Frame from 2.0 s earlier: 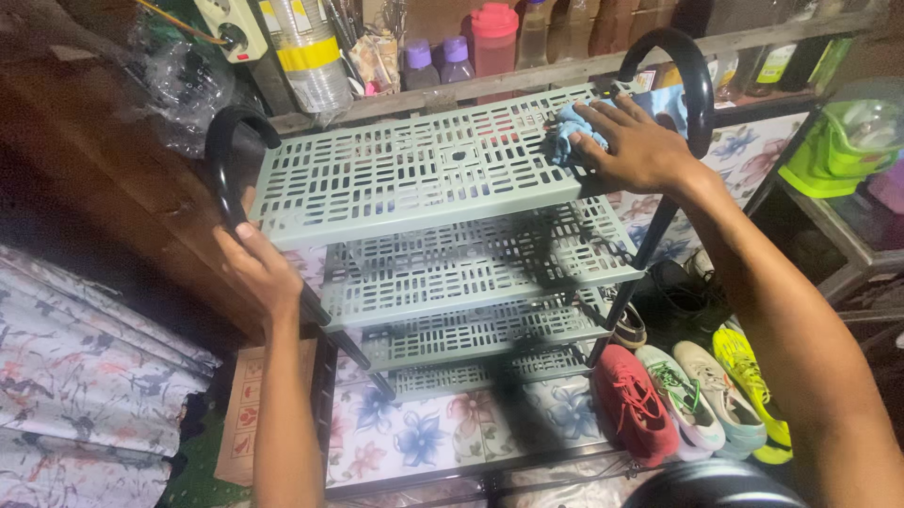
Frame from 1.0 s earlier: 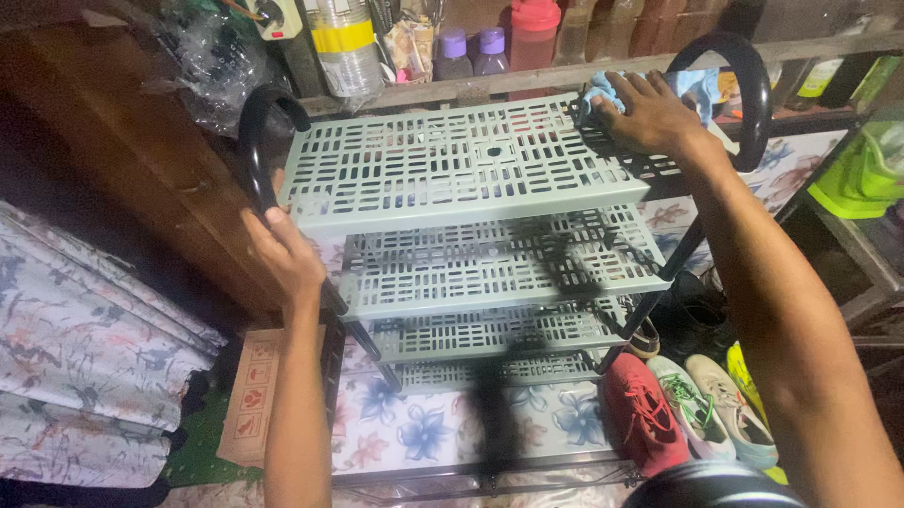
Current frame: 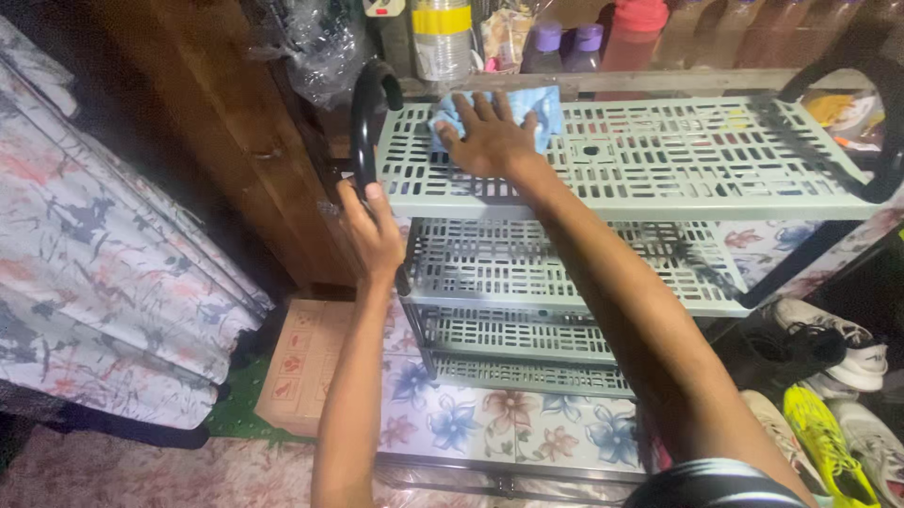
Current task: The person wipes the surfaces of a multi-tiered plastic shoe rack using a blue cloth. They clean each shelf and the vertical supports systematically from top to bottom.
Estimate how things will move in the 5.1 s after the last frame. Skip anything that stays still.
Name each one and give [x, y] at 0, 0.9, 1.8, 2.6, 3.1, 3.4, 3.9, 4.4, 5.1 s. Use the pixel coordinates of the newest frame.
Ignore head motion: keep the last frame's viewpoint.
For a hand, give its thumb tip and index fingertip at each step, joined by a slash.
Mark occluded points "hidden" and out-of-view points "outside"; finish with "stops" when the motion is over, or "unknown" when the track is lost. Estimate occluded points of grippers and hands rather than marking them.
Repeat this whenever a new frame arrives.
light blue cloth: [497, 119] [444, 125] [454, 161] [726, 160] [771, 163] [759, 138] [762, 133] [756, 131] [777, 166]
left hand: [374, 184]/[373, 177] [370, 185]/[371, 180] [369, 180]/[363, 149] [369, 182]/[368, 164] [366, 184]/[369, 171] [365, 186]/[367, 171] [360, 189]/[361, 172] [356, 182]/[359, 166] [363, 187]/[360, 165]
right hand: [440, 124]/[458, 92] [387, 136]/[407, 99] [398, 176]/[410, 138] [685, 168]/[686, 130] [730, 168]/[733, 131] [710, 140]/[720, 104] [708, 140]/[725, 99] [720, 138]/[723, 107] [790, 162]/[782, 136]

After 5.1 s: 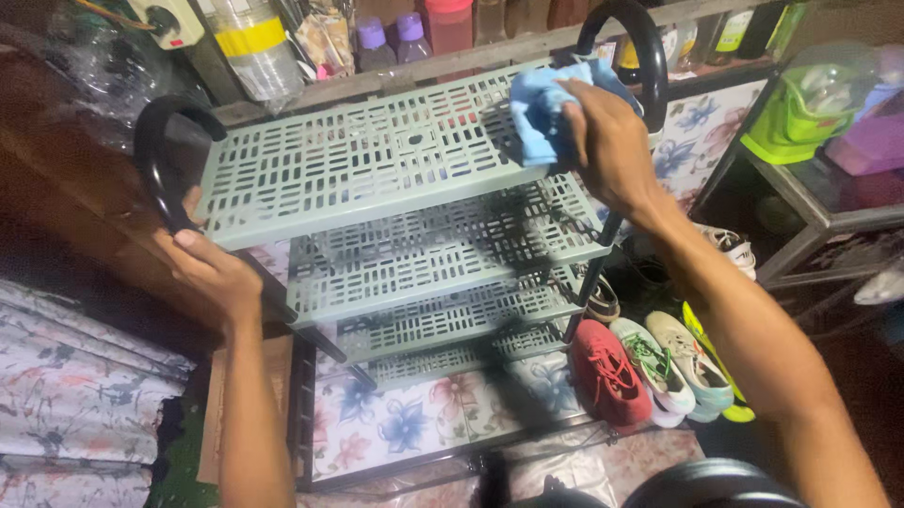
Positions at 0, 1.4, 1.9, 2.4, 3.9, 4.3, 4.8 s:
light blue cloth: [565, 110] [569, 212] [567, 204] [564, 199] [349, 252] [344, 253] [344, 278]
left hand: [182, 233]/[180, 209] [288, 283]/[276, 285] [297, 298]/[288, 282] [297, 300]/[296, 282] [302, 302]/[289, 295] [302, 297]/[285, 297] [305, 294]/[296, 285]
right hand: [569, 105]/[564, 81] [529, 243]/[549, 206] [529, 228]/[546, 213] [520, 216]/[522, 193] [309, 276]/[317, 238] [311, 281]/[315, 241] [315, 314]/[316, 278]

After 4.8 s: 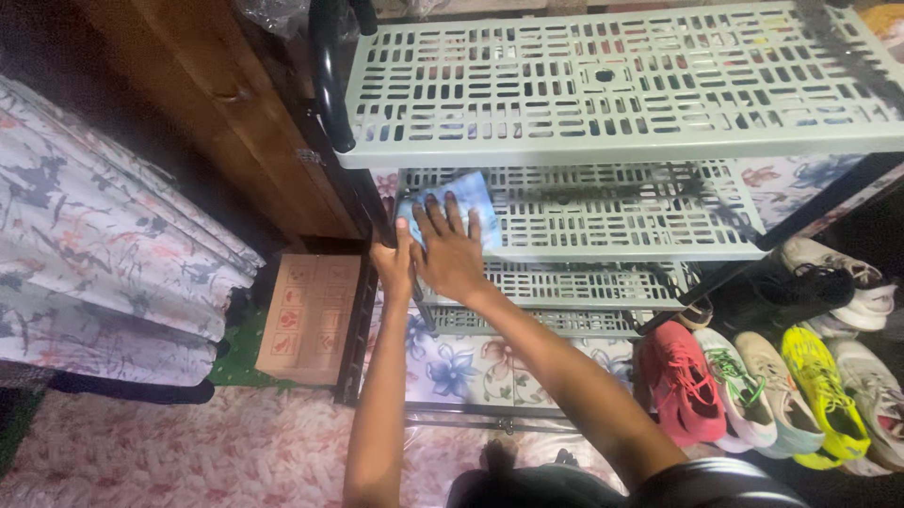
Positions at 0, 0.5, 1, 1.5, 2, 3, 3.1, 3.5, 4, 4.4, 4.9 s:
light blue cloth: [449, 213] [461, 210] [561, 205] [707, 204] [717, 203] [696, 189] [699, 189] [615, 178] [466, 180] [453, 182] [451, 203]
left hand: [404, 219]/[392, 206] [402, 216]/[398, 199] [399, 213]/[402, 203] [396, 214]/[398, 203] [398, 227]/[390, 203] [401, 224]/[396, 206] [403, 224]/[397, 206] [405, 220]/[395, 205] [409, 222]/[400, 219] [408, 223]/[403, 226] [410, 225]/[409, 224]
right hand: [413, 244]/[419, 205] [422, 241]/[429, 205] [523, 226]/[531, 194] [662, 221]/[677, 196] [664, 220]/[683, 194] [648, 195]/[661, 163] [642, 195]/[665, 158] [564, 178]/[587, 150] [420, 189]/[437, 158] [407, 197]/[425, 158] [416, 232]/[422, 195]

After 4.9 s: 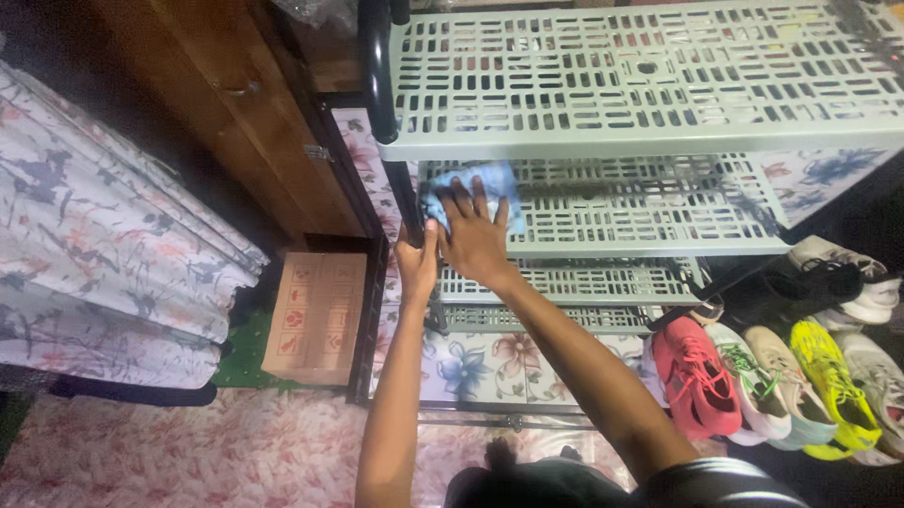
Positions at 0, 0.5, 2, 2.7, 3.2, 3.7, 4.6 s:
light blue cloth: [473, 199] [477, 206] [758, 206] [749, 272] [676, 280] [672, 279] hidden
left hand: [433, 221]/[430, 220] [432, 224]/[432, 224] [435, 220]/[415, 197] [406, 246]/[396, 248] [444, 275]/[427, 268] [437, 282]/[422, 272] [437, 284]/[423, 276]
right hand: [438, 228]/[443, 190] [441, 240]/[446, 199] [693, 222]/[725, 194] [712, 309]/[739, 277] [641, 299]/[659, 267] [635, 290]/[653, 262] [612, 256]/[621, 234]

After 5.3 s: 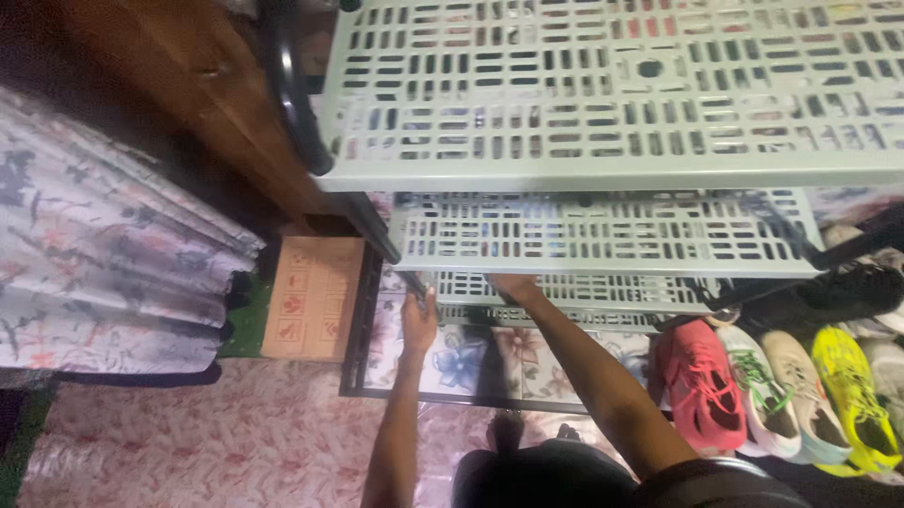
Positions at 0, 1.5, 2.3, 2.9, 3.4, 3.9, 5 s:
light blue cloth: hidden [461, 277] [539, 279] [677, 276] [677, 286] [686, 262] hidden
right hand: [488, 264]/[486, 241] [433, 285]/[439, 260] [508, 283]/[515, 260] [639, 283]/[653, 259] [633, 292]/[658, 266] [632, 267]/[644, 255] [496, 259]/[493, 237]

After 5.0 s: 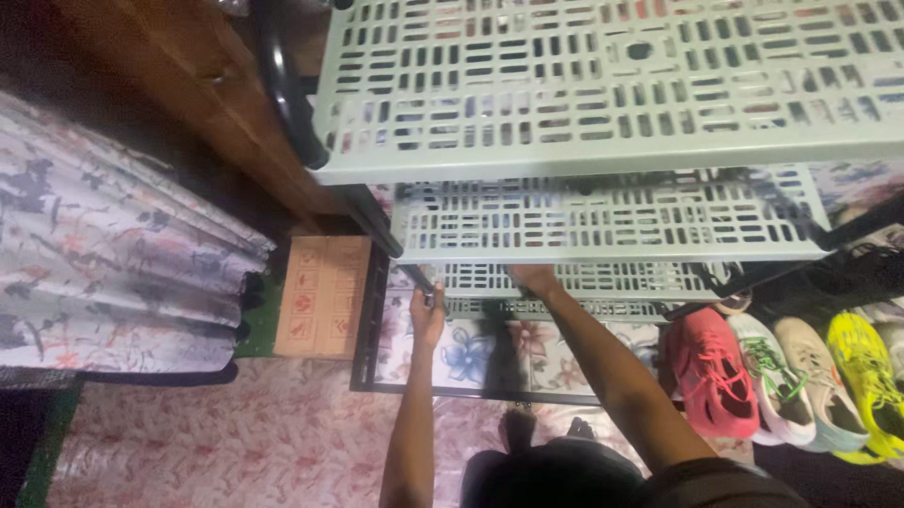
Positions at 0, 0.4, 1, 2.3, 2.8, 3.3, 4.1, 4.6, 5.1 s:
light blue cloth: hidden hidden [467, 267] [586, 277] [681, 277] [682, 263] [690, 227] stops
left hand: [440, 287]/[427, 270] [442, 286]/[441, 282] [442, 286]/[437, 276] [436, 286]/[426, 273] stops
right hand: [500, 254]/[497, 233] [449, 255]/[448, 241] [440, 266]/[450, 242] [561, 276]/[566, 254] [650, 279]/[659, 258] [642, 261]/[655, 249] [631, 251]/[644, 227] [632, 252]/[643, 232] [658, 260]/[662, 246]

